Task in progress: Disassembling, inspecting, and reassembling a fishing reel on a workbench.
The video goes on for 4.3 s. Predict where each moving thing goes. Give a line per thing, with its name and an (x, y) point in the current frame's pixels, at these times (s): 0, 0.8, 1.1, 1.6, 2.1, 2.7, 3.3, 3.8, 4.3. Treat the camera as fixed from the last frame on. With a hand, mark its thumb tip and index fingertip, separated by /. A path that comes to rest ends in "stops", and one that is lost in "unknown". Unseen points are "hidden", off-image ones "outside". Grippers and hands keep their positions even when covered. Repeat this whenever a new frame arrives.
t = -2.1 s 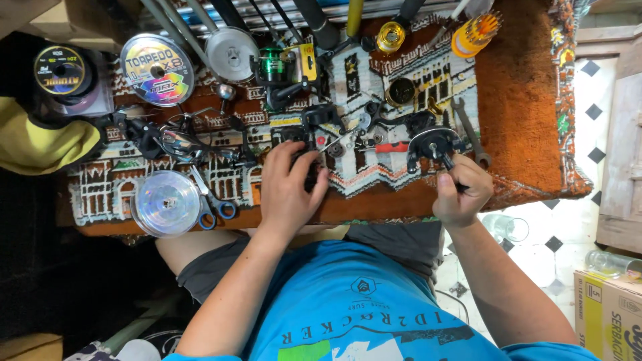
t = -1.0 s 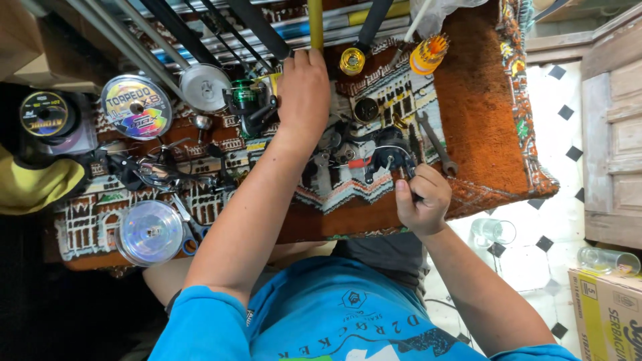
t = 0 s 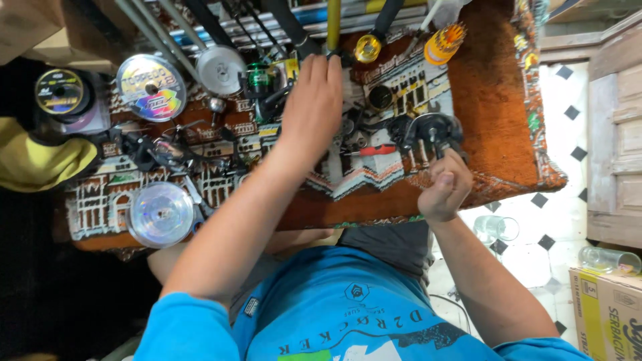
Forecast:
black spinning reel body with wire bail: (431, 134) (415, 134) (412, 133) (394, 139) (397, 135) (383, 144) (379, 151) (374, 151) (371, 153)
black reel crank handle with flat knob: hidden hidden hidden (347, 189) (319, 109) (315, 74) stops
dark reel crank handle with grey knob: (234, 148) (234, 148) (234, 148) (234, 148) (234, 148) (225, 134) (243, 159) (275, 161) (276, 157)
left hand: (325, 85)/(334, 58) (334, 61)/(333, 63) (336, 65)/(338, 69) (364, 185)/(352, 184) (329, 107)/(319, 106) (253, 173)/(238, 151) (261, 160)/(262, 153) (275, 171)/(271, 146) (283, 169)/(274, 146)
right hand: (450, 176)/(434, 185) (430, 160)/(431, 184) (425, 160)/(430, 185) (383, 189)/(388, 163) (394, 171)/(394, 159) (390, 173)/(394, 174) (386, 177)/(392, 182) (382, 180)/(389, 183) (380, 179)/(389, 184)

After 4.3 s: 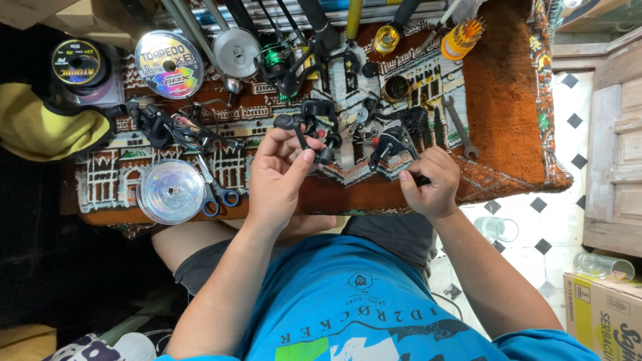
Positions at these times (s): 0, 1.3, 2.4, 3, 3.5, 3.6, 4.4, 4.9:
black spinning reel body with wire bail: (393, 144) (406, 143) (406, 111) (399, 125) (398, 130) (398, 130) (390, 138) (383, 148)
black reel crank handle with flat knob: (346, 59) (366, 44) (373, 175) (350, 155) (362, 160) (363, 161) (348, 159) (352, 174)
dark reel crank handle with grey knob: (303, 139) hidden (331, 150) stops
left hand: (310, 151)/(301, 128) (360, 71)/(370, 52) (370, 181)/(371, 163) (347, 160)/(348, 145) (354, 166)/(356, 150) (355, 167)/(358, 153) (338, 162)/(342, 152) (343, 176)/(348, 162)
right hand: (401, 169)/(408, 176) (417, 167)/(420, 178) (384, 171)/(389, 143) (442, 149)/(434, 175) (427, 155)/(425, 189) (409, 168)/(425, 191) (401, 176)/(423, 203) (391, 187)/(416, 209)

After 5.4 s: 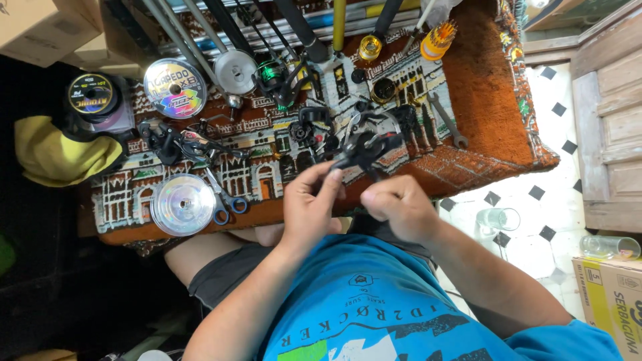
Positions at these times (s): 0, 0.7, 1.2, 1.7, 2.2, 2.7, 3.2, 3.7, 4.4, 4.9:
black spinning reel body with wire bail: (369, 147) (382, 128) (367, 140) (368, 137) (359, 144) (360, 144) (357, 143) (356, 143) (355, 152) (354, 152)
black reel crank handle with flat knob: (341, 163) (345, 163) (326, 161) (325, 159) (316, 175) (315, 169) (318, 171) (325, 177) (315, 172) (308, 161)
left hand: (339, 172)/(345, 163) (342, 188)/(333, 188) (318, 164)/(317, 161) (319, 162)/(321, 156) (343, 169)/(339, 159) (341, 168)/(338, 162) (342, 166)/(341, 164) (347, 171)/(340, 162) (345, 173)/(338, 176) (331, 164)/(344, 182)
right hand: (364, 196)/(389, 222) (379, 168)/(398, 200) (361, 186)/(386, 216) (360, 183)/(389, 212) (352, 191)/(385, 219) (353, 191)/(384, 222) (354, 187)/(385, 218) (356, 187)/(386, 217) (356, 189)/(383, 217) (348, 193)/(372, 221)

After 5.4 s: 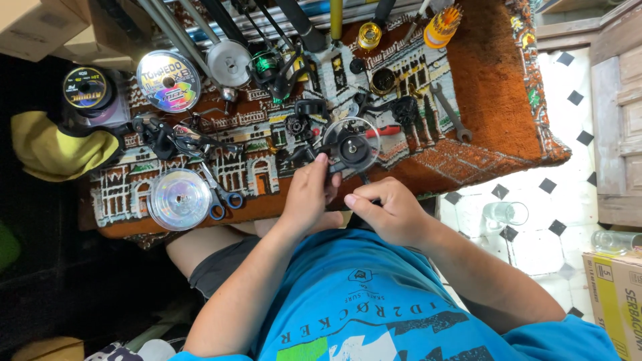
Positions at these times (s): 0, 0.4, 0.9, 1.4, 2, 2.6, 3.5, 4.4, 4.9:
black spinning reel body with wire bail: (352, 148) (373, 134) (372, 128) (378, 119) (365, 141) (381, 122) (373, 143) (319, 167) (335, 195)
open-end metal wrench: (450, 111) (450, 111) (450, 111) (450, 111) (450, 111) (450, 111) (450, 111) (435, 120) (368, 210)
black reel crank handle with flat knob: (310, 152) (336, 163) (345, 168) (345, 157) (328, 161) (343, 159) (328, 160) (285, 207) (309, 255)
left hand: (323, 153)/(338, 187) (345, 186)/(335, 199) (353, 196)/(349, 197) (344, 183)/(332, 189) (321, 160)/(322, 170) (337, 182)/(335, 180) (331, 173)/(315, 153) (330, 177)/(313, 143) (349, 207)/(321, 179)
right hand: (346, 195)/(375, 222) (363, 179)/(390, 210) (371, 169)/(392, 203) (377, 164)/(399, 200) (365, 182)/(391, 217) (379, 161)/(399, 195) (377, 182)/(401, 208) (434, 131)/(442, 122) (380, 218)/(370, 197)

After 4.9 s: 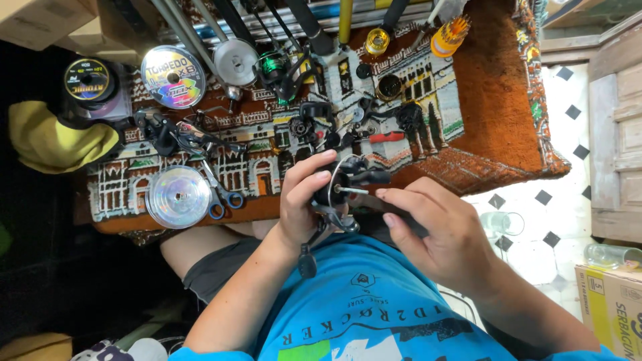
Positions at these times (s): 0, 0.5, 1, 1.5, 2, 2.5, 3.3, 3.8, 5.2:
black spinning reel body with wire bail: (338, 191) (342, 196) (341, 198) (341, 200) (341, 192) (335, 201) (341, 204) (339, 200) (345, 183)
black reel crank handle with flat knob: (311, 250) (307, 252) (286, 240) (297, 255) (329, 255) (316, 268) (295, 254) (312, 263) (327, 243)
left hand: (352, 203)/(325, 174) (360, 213)/(336, 176) (344, 207)/(337, 175) (359, 219)/(337, 177) (349, 209)/(334, 189) (337, 206)/(324, 195) (360, 225)/(338, 182) (356, 212)/(330, 183) (358, 226)/(343, 169)
right hand: (384, 214)/(374, 193) (379, 207)/(365, 194) (384, 204)/(367, 193) (383, 210)/(382, 197) (379, 211)/(375, 205) (368, 215)/(367, 213) (379, 205)/(375, 201) (377, 208)/(374, 205) (376, 203)/(371, 199)

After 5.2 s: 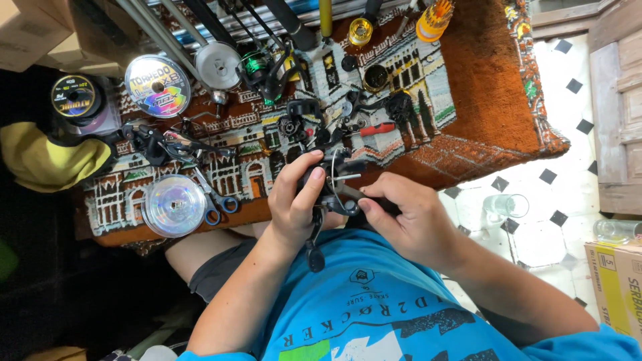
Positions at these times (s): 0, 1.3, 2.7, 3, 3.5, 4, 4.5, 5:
black spinning reel body with wire bail: (328, 183) (334, 193) (336, 185) (334, 174) (344, 185) (337, 174) (325, 156) (330, 147)
open-end metal wrench: (361, 197) (367, 194) (372, 187) (363, 192) (379, 186) (364, 188) (455, 138) (448, 109)
black reel crank handle with flat knob: (313, 245) (296, 246) (307, 243) (320, 238) (299, 242) (327, 232) (275, 186) (281, 177)
left hand: (344, 224)/(324, 168) (355, 207)/(325, 171) (359, 208)/(329, 166) (359, 215)/(322, 166) (361, 207)/(332, 166) (365, 210)/(338, 164) (332, 167)/(316, 138) (333, 162)/(324, 126)
right hand: (363, 200)/(358, 195) (362, 200)/(362, 193) (369, 189)/(365, 183) (369, 200)/(362, 197) (380, 181)/(376, 174) (372, 199)/(365, 201) (437, 131)/(438, 127) (397, 192)/(371, 152)

